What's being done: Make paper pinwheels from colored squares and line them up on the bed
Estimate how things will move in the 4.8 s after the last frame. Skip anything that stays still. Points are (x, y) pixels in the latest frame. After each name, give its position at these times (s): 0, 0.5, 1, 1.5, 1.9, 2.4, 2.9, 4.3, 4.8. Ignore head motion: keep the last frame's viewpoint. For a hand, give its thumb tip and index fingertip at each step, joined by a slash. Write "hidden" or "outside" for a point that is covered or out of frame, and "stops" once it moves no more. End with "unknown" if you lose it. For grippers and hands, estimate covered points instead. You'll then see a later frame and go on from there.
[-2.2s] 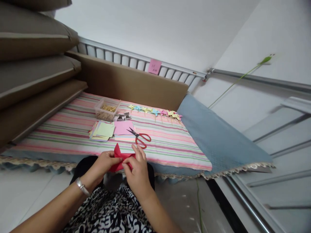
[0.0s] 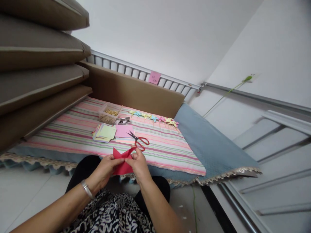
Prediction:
red paper pinwheel: (124, 161) (118, 157) (119, 158) (121, 162) (121, 162) (121, 163) (120, 159) (98, 110) (89, 111)
left hand: (127, 159)/(126, 158) (120, 154)/(118, 154) (122, 155)/(120, 156) (126, 162)/(125, 161) (126, 163)/(125, 162) (127, 163)/(127, 162) (122, 158)/(121, 159) (100, 112)/(98, 111) (90, 112)/(89, 111)
right hand: (125, 158)/(129, 145) (131, 165)/(132, 151) (130, 167)/(125, 167) (127, 164)/(125, 165) (129, 163)/(126, 164) (129, 164)/(127, 165) (130, 159)/(132, 154) unknown

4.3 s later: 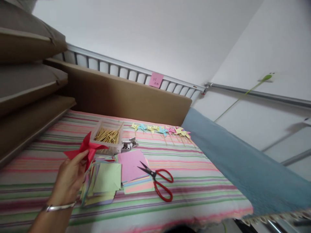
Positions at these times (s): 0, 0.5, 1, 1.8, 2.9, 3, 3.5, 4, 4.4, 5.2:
red paper pinwheel: (87, 149) (69, 151) (72, 152) (79, 158) (79, 159) (81, 159) (88, 162) (88, 162) (87, 163) (105, 167)
small metal pin: hidden hidden hidden hidden hidden hidden (130, 168) (130, 167) (124, 168) (109, 168)
left hand: (91, 152)/(88, 150) (72, 153)/(68, 151) (75, 155)/(71, 153) (81, 159)/(77, 158) (80, 162)/(79, 160) (82, 163)/(80, 161) (90, 165)/(89, 163) (90, 165)/(88, 164) (90, 164)/(87, 164) (109, 165)/(111, 162)

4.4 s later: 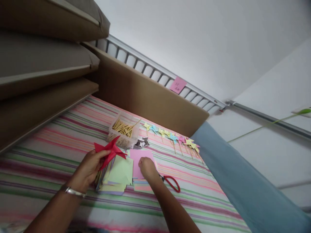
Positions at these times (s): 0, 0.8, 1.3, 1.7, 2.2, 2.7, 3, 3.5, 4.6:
red paper pinwheel: (111, 150) (127, 160) (127, 160) (126, 159) (127, 161) (129, 162) (129, 163) (129, 163) (117, 149)
small metal pin: (138, 164) (130, 161) (130, 162) (130, 162) (129, 163) (130, 162) (131, 163) (131, 163) hidden
left hand: (114, 152)/(111, 152) (132, 159)/(131, 155) (131, 158)/(130, 157) (131, 159)/(131, 158) (130, 161)/(130, 160) (131, 161)/(133, 159) (132, 162)/(132, 163) (132, 162)/(133, 161) (118, 151)/(120, 147)
right hand: (140, 163)/(140, 165) (132, 163)/(130, 163) (132, 164)/(130, 164) (132, 163)/(130, 164) (131, 163)/(131, 164) (132, 161)/(133, 162) (132, 162)/(134, 163) (132, 162)/(133, 163) (156, 183)/(153, 180)

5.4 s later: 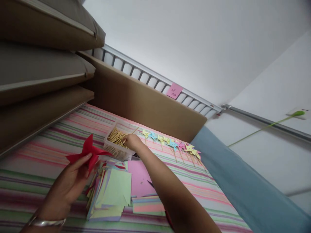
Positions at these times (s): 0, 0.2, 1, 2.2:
red paper pinwheel: (90, 153) (90, 151) (142, 193) (150, 207)
thin wooden stick: hidden hidden (158, 163) (150, 190)
left hand: (93, 159)/(92, 152) (92, 157)/(92, 150) (140, 187)/(142, 193) (146, 195)/(149, 200)
right hand: (124, 142)/(122, 141) (121, 142)/(122, 140) (159, 166)/(153, 161) (150, 194)/(150, 191)

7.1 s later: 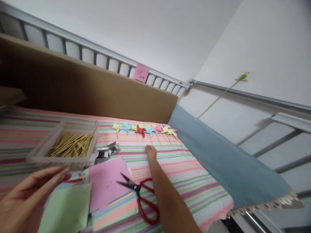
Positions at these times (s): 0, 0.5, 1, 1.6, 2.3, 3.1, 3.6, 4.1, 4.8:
light green paper square: (67, 208) (67, 208) (70, 211) (73, 209) (79, 204) (58, 190) (54, 195) (59, 194) (59, 201)
red-handled scissors: (139, 192) (139, 192) (139, 192) (139, 192) (139, 192) (137, 193) (148, 204) outside outside
right hand: (148, 144)/(150, 142) (110, 182)/(109, 180) (82, 216)/(86, 220) (87, 217)/(91, 218) (84, 229)/(93, 226) (143, 203)/(137, 186) (151, 216)/(149, 193) outside outside

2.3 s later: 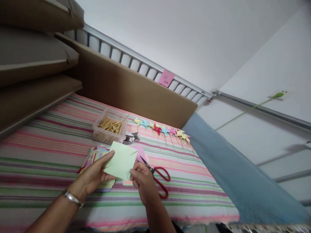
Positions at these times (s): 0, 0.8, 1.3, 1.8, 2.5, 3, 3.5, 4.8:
light green paper square: (121, 161) (109, 149) (108, 151) (111, 151) (111, 155) (113, 157) (114, 157) (129, 179)
red-handled scissors: (155, 174) (153, 172) (161, 181) (139, 201) (127, 205) (126, 202) (126, 201) (151, 174)
left hand: (116, 153)/(121, 155) (113, 152)/(111, 149) (109, 151)/(109, 150) (110, 152)/(110, 149) (111, 156)/(111, 154) (112, 157)/(112, 154) (113, 157)/(113, 155) (127, 171)/(129, 167)
right hand: (131, 171)/(134, 172) (157, 180)/(154, 167) (164, 189)/(164, 174) (131, 216)/(130, 201) (120, 209)/(119, 204) (116, 206)/(116, 202) (115, 204)/(115, 202) (140, 176)/(143, 163)

